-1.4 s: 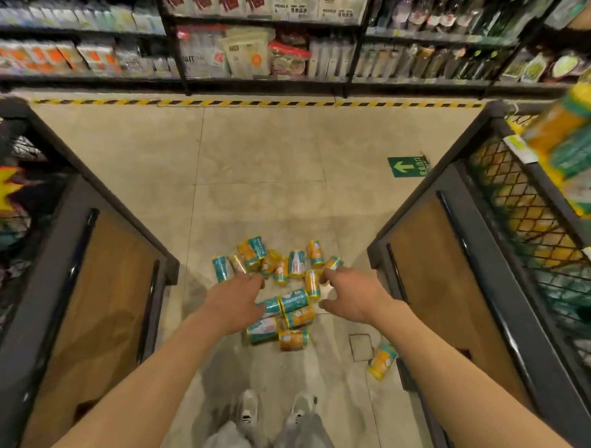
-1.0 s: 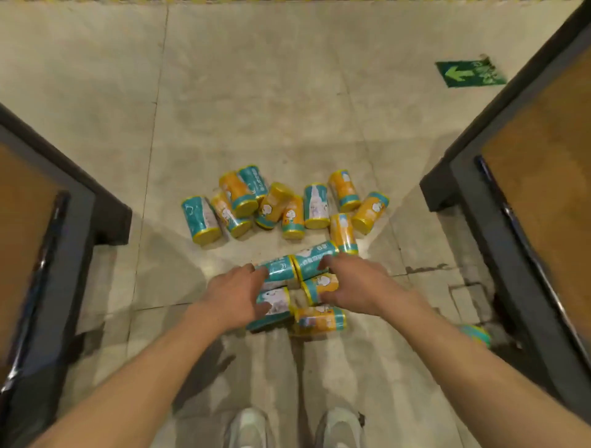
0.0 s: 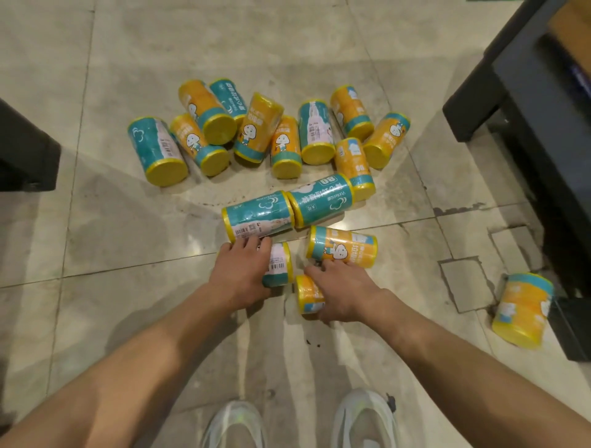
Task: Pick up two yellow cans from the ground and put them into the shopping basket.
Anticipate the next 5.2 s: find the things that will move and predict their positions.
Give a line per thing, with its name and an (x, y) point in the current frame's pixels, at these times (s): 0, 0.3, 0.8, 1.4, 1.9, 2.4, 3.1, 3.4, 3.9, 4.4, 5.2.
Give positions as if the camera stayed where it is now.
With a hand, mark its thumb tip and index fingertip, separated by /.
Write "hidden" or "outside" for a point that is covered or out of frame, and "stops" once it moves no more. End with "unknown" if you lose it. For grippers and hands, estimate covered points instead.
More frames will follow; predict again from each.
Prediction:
orange can with yellow lid: (316, 293) (319, 275) hidden hidden hidden hidden hidden hidden hidden hidden hidden
right hand: (316, 317)/(308, 272) (319, 302)/(313, 253) unknown

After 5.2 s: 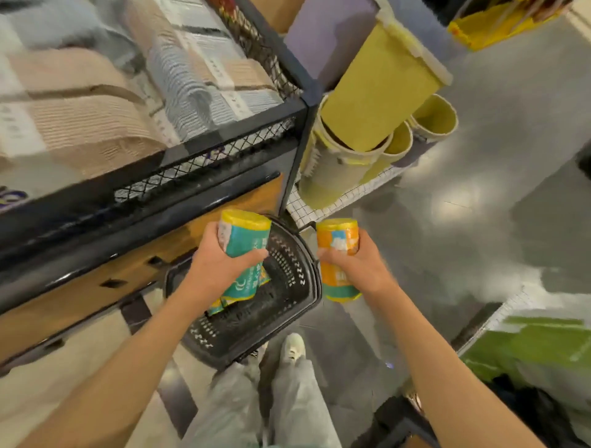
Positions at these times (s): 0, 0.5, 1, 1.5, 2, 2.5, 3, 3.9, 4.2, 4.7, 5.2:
teal can with yellow lid: (241, 256) (239, 286) (241, 303) (240, 318) (237, 316) (237, 316) (231, 316) (231, 316) hidden hidden hidden
orange can with yellow lid: (339, 260) (291, 247) (275, 267) (273, 266) (269, 264) (268, 265) (267, 267) (267, 267) hidden hidden hidden
left hand: (268, 254)/(239, 232) (259, 289)/(233, 273) (247, 311)/(234, 290) (244, 324)/(236, 304) (242, 322)/(236, 304) (238, 323)/(233, 303) (222, 313)/(217, 300) outside unknown
right hand: (317, 251)/(335, 236) (273, 246)/(284, 235) (263, 267)/(273, 259) (261, 267)/(275, 258) (258, 262)/(272, 254) (261, 266)/(273, 251) (258, 270)/(262, 262) (63, 348)/(55, 333) outside unknown

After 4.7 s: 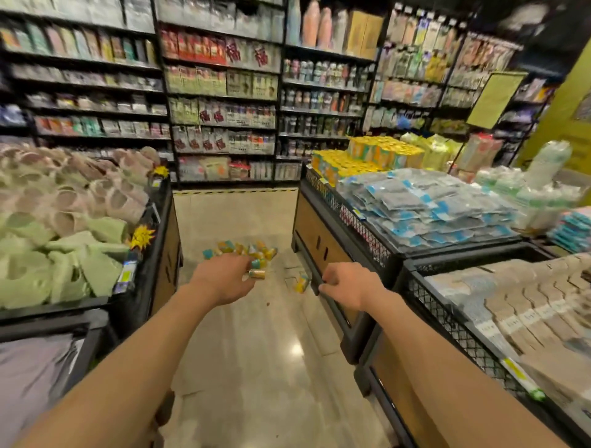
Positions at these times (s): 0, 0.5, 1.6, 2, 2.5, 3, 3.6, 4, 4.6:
left hand: (256, 277)/(251, 265) (230, 235)/(225, 229) (236, 170)/(232, 168) (243, 169)/(239, 169) (249, 176)/(245, 176) (245, 220)/(242, 218) (242, 270)/(239, 262) stops
right hand: (319, 284)/(322, 278) (290, 230)/(292, 227) (268, 168)/(271, 169) (270, 164)/(273, 165) (268, 173)/(270, 175) (262, 216)/(263, 216) (255, 271)/(256, 267) (254, 278)/(253, 271) (254, 277)/(254, 271)

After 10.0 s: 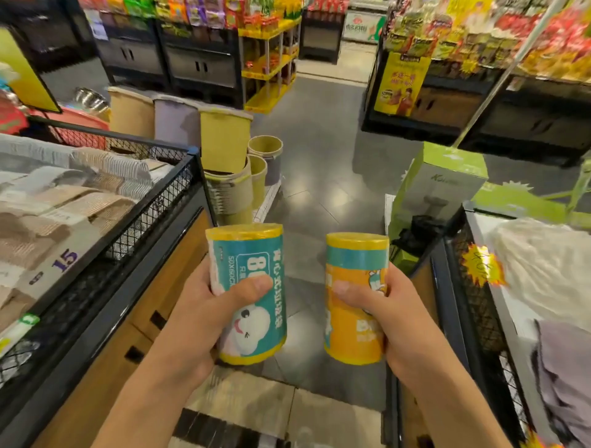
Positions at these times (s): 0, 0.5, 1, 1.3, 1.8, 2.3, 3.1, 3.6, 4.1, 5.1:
teal can with yellow lid: (248, 293) (344, 196) (284, 139) (239, 139) (224, 141) (227, 182) (235, 283) (249, 304) (251, 310) (243, 310)
orange can with yellow lid: (356, 297) (403, 221) (334, 151) (280, 138) (243, 143) (239, 187) (243, 263) (247, 271) (252, 274) (236, 289)
left hand: (275, 298)/(262, 258) (361, 194)/(335, 194) (295, 142)/(288, 141) (255, 141)/(238, 141) (230, 144)/(206, 160) (234, 189)/(213, 202) (249, 287)/(228, 291) (252, 309)/(244, 307) (259, 319)/(245, 314) (243, 336)/(235, 329)
right hand: (333, 298)/(338, 267) (396, 212)/(388, 208) (322, 145)/(325, 149) (271, 139)/(269, 137) (239, 146)/(230, 147) (241, 197)/(229, 188) (247, 271)/(238, 262) (254, 278)/(240, 270) (257, 277)/(246, 274) (231, 297)/(232, 293)

